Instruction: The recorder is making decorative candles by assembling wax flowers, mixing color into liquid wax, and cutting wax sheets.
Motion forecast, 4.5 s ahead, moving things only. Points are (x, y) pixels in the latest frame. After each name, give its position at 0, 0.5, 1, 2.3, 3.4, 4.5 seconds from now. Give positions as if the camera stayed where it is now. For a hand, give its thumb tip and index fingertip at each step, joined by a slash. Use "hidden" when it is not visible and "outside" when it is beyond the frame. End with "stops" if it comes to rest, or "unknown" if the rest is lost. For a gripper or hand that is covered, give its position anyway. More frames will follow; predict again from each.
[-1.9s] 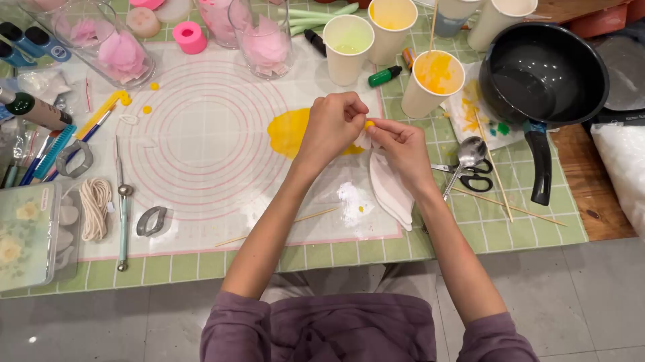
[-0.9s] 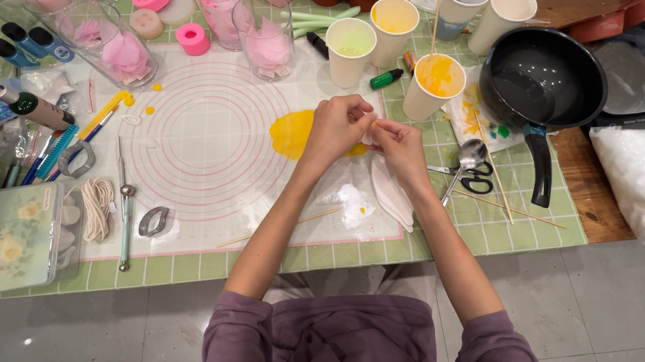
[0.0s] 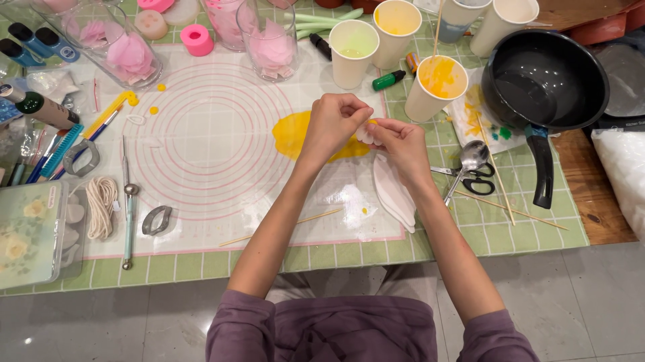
white wax flower with yellow center: (368, 130) (369, 125) (368, 126) (378, 115) (372, 118) (380, 118)
left hand: (368, 110)/(366, 110) (363, 108)/(366, 101) (365, 113)/(366, 102) (371, 138)/(371, 85) (369, 133)/(372, 86) (290, 99)/(285, 67)
right hand: (372, 126)/(367, 123) (374, 121)/(367, 120) (374, 122)/(369, 119) (389, 110)/(376, 109) (391, 118)/(376, 114) (389, 111)/(377, 112)

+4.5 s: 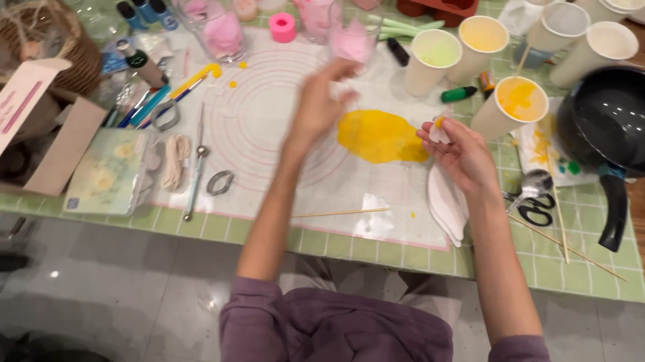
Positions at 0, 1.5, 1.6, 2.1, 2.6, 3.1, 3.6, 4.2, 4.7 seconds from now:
white wax flower with yellow center: (438, 130) (462, 161) (459, 169) (457, 164) (456, 159) (438, 139) (436, 133) (435, 128) (435, 125)
thin white wax petal: hidden (613, 87) (611, 87) (602, 88) (594, 89) (457, 102) (449, 111) (450, 106) (449, 104)
left hand: (354, 96)/(356, 66) (596, 74)/(607, 72) (595, 81)/(604, 79) (558, 106)/(568, 107) (573, 80)/(579, 76) (442, 97)/(444, 94) (434, 105)/(439, 103) (435, 100)/(442, 100) (434, 99)/(442, 99)
right hand: (450, 123)/(437, 123) (467, 158)/(459, 154) (467, 162)/(456, 155) (453, 165)/(449, 160) (462, 157)/(457, 151) (446, 135)/(437, 131) (442, 129)/(435, 118) (441, 124)/(432, 118) (441, 120)/(433, 121)

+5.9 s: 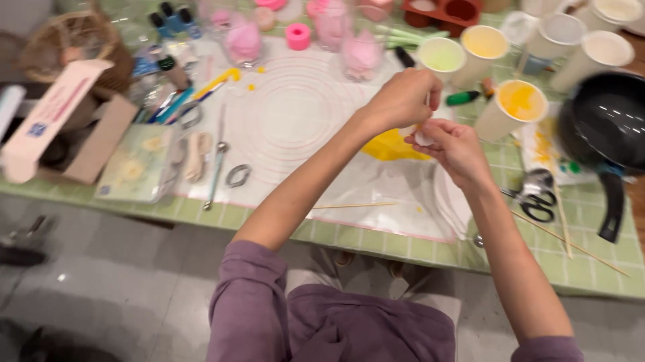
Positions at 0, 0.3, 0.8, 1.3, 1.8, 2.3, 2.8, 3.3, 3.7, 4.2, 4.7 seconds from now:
white wax flower with yellow center: (420, 133) (385, 132) (351, 138) (349, 147) (415, 160) (487, 178) (497, 177) (497, 161) (492, 148) (480, 118) (461, 120)
left hand: (420, 109)/(428, 108) (387, 111)/(392, 101) (345, 121)/(349, 111) (345, 134)/(343, 123) (413, 140)/(413, 132) (499, 158)/(492, 156) (501, 158)/(500, 155) (481, 148)/(479, 140) (478, 138)/(481, 128) (463, 120)/(473, 105) (456, 111)/(457, 102)
right hand: (428, 125)/(417, 127) (393, 122)/(384, 125) (356, 130)/(348, 134) (353, 138)/(345, 141) (419, 151)/(410, 154) (497, 171)/(482, 170) (506, 169)/(491, 171) (509, 160)/(496, 160) (501, 147)/(488, 144) (489, 118)/(480, 114) (486, 116)/(465, 118)

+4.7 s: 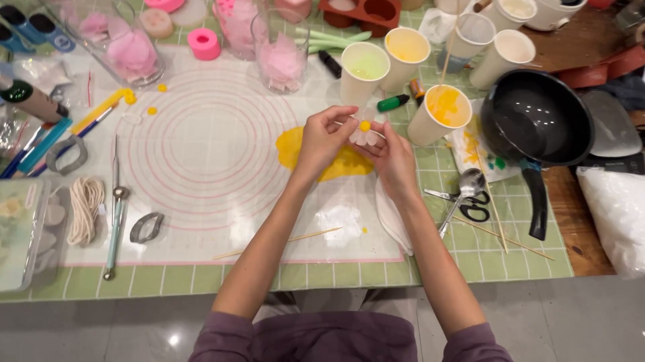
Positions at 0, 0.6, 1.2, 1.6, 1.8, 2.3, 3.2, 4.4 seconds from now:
white wax flower with yellow center: (365, 131) (361, 135) (370, 131) (376, 132) (382, 133) (389, 135) (376, 144) hidden
left hand: (357, 121)/(358, 111) (354, 127)/(355, 122) (360, 130)/(363, 123) (362, 137)/(365, 125) (364, 139)/(367, 126) (365, 139)/(366, 127) (213, 105)/(211, 98) (542, 98)/(542, 92)
right hand: (390, 125)/(370, 127) (385, 126)/(363, 125) (386, 128)/(370, 120) (387, 133)/(377, 123) (392, 132)/(379, 122) (400, 131)/(385, 126) (384, 140)/(373, 138) (354, 144)/(355, 131)

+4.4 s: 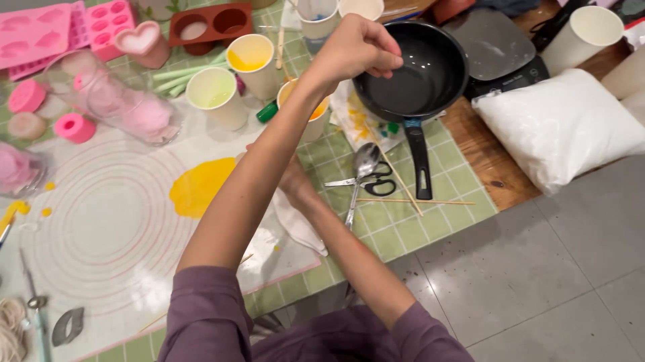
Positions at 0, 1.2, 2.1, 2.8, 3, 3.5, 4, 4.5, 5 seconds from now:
white wax flower with yellow center: hidden (266, 150) (276, 150) (277, 145) (277, 144) (280, 144) stops
thin white wax petal: hidden (407, 71) (263, 143) hidden hidden hidden hidden hidden hidden
left hand: (397, 59)/(396, 53) (396, 58)/(402, 57) (256, 132)/(260, 123) (261, 131)/(266, 123) (261, 132)/(266, 124) (265, 133)/(269, 126) stops
right hand: (253, 159)/(254, 145) (272, 150)/(264, 141) (278, 147)/(271, 142) (273, 144)/(266, 143) (274, 142)/(268, 142) (279, 141)/(274, 143) (278, 139)/(274, 143) stops

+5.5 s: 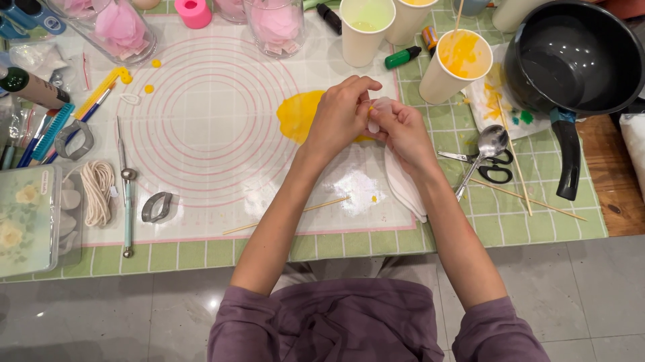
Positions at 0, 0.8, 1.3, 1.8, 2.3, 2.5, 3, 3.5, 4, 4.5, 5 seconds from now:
white wax flower with yellow center: (377, 113) (377, 114) (377, 109) (380, 107) (387, 97) (386, 91) (382, 96) (382, 98) (381, 97) (434, 72) outside
left hand: (364, 101)/(376, 86) (367, 104)/(378, 79) (359, 79)/(358, 83) (371, 97)/(368, 99) (373, 83)/(365, 68) (388, 117)/(379, 57) (373, 113)/(377, 81) (376, 113)/(379, 76) (377, 109)/(373, 71) outside unknown
right hand: (374, 110)/(367, 112) (372, 112)/(366, 111) (383, 101)/(372, 102) (384, 100)/(376, 100) (405, 87)/(387, 90) (423, 81)/(379, 83) (416, 84)/(375, 82) (410, 87)/(375, 83) (402, 90)/(372, 84) (465, 61)/(430, 51) outside

